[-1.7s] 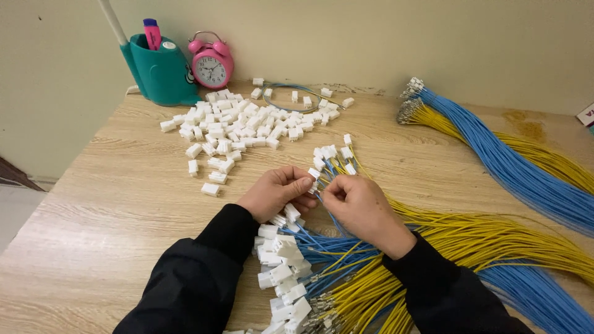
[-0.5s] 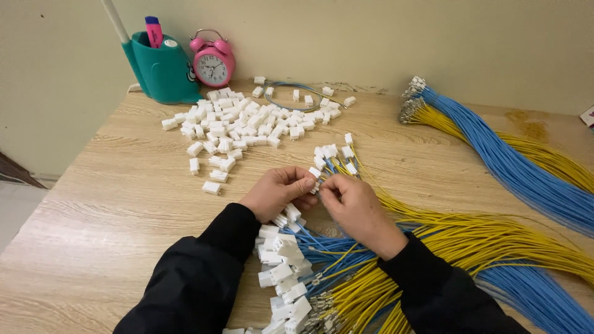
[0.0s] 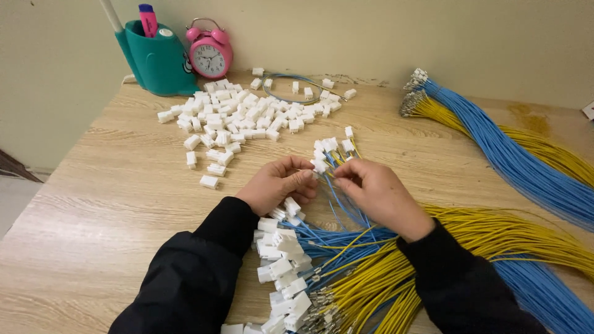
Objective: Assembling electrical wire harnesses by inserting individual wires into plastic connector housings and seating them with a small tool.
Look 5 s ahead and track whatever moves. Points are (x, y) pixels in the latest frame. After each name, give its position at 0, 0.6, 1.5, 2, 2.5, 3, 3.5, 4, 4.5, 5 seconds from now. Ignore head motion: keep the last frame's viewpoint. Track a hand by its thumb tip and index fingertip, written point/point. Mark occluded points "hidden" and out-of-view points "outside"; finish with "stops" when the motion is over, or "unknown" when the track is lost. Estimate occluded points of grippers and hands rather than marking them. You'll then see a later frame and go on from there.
white connector with blue wire: hidden (293, 209) (293, 209) (293, 209) (292, 209) (283, 184) (299, 165) (306, 171) stops
yellow wire: (336, 257) (335, 253) (322, 226) (316, 212) (317, 204) (322, 193) (338, 166) (324, 178) stops
left hand: (311, 174)/(314, 170) (310, 175)/(314, 170) (303, 183)/(307, 175) (298, 198)/(307, 193) (294, 221)/(305, 196) (267, 201)/(273, 173) (296, 162)/(303, 156) (300, 163)/(310, 162) stops
right hand: (338, 183)/(335, 178) (344, 254)/(345, 242) (342, 233)/(346, 241) (316, 226)/(319, 224) (324, 210)/(328, 220) (322, 204)/(323, 211) (343, 167)/(338, 165) (333, 180)/(329, 181) (335, 177)/(332, 185) (333, 179)/(336, 188)

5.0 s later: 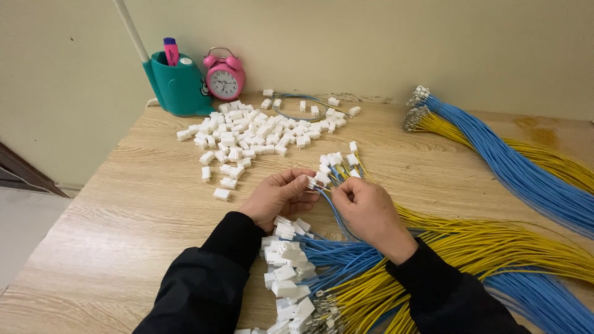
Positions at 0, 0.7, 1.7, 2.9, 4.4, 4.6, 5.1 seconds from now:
white connector with blue wire: hidden hidden (303, 226) (314, 184) (307, 184) stops
right hand: (335, 191)/(338, 200) (331, 195)/(330, 201) (323, 230)/(322, 227) (338, 211)/(334, 205) (342, 194)/(339, 197) (338, 197)/(336, 198) (337, 199)/(335, 202)

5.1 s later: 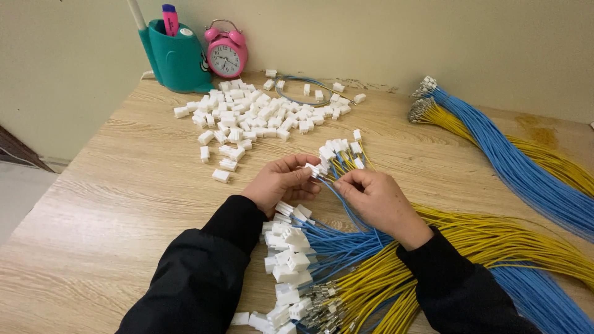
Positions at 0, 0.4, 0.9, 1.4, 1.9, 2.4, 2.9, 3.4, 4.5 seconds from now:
left hand: (310, 171)/(317, 163) (310, 172)/(317, 163) (309, 171)/(316, 164) (310, 170)/(317, 163) (312, 171)/(318, 164) (316, 179)/(321, 170) (317, 180)/(322, 170) (318, 181)/(322, 171) (312, 170)/(316, 159)
right hand: (341, 187)/(338, 189) (338, 185)/(338, 186) (342, 188)/(341, 184) (338, 186)/(341, 181) (339, 184)/(341, 186) (337, 186)/(339, 189) (339, 182)/(336, 183) (336, 181)/(336, 184) (324, 215)/(323, 211)

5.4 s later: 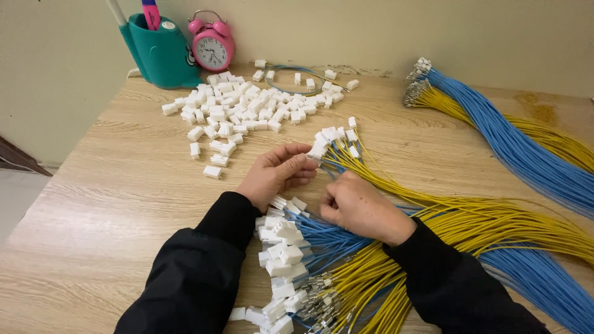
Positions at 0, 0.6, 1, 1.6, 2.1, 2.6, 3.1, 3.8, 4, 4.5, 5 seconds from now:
yellow wire: hidden hidden hidden (340, 268) (355, 254) (350, 224) (326, 176) stops
left hand: (305, 156)/(309, 148) (304, 156)/(313, 151) (312, 169)/(316, 161) (310, 166)/(312, 163) (309, 166)/(312, 163) (309, 167)/(312, 162) (309, 166)/(314, 161) stops
right hand: (318, 212)/(331, 212) (325, 193)/(334, 195) (327, 196)/(331, 193) (342, 269)/(351, 263) (361, 252)/(365, 248) (365, 221)/(363, 223) (331, 180)/(328, 180) (335, 182)/(337, 184) stops

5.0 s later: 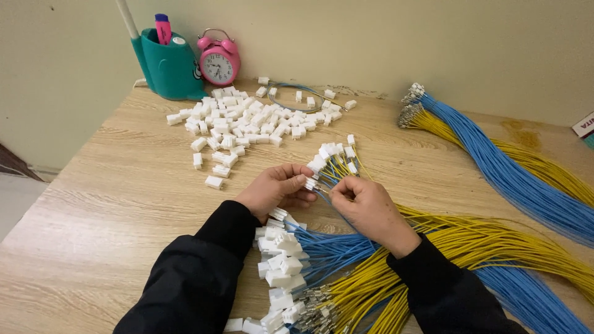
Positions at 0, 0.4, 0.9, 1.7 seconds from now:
white connector with blue wire: (311, 184) (311, 183) (313, 185) (317, 173)
yellow wire: (327, 192) (327, 193) (323, 191) (328, 177)
right hand: (333, 196)/(333, 199) (332, 196)/(332, 200) (324, 191)/(325, 196) (330, 179)/(329, 182)

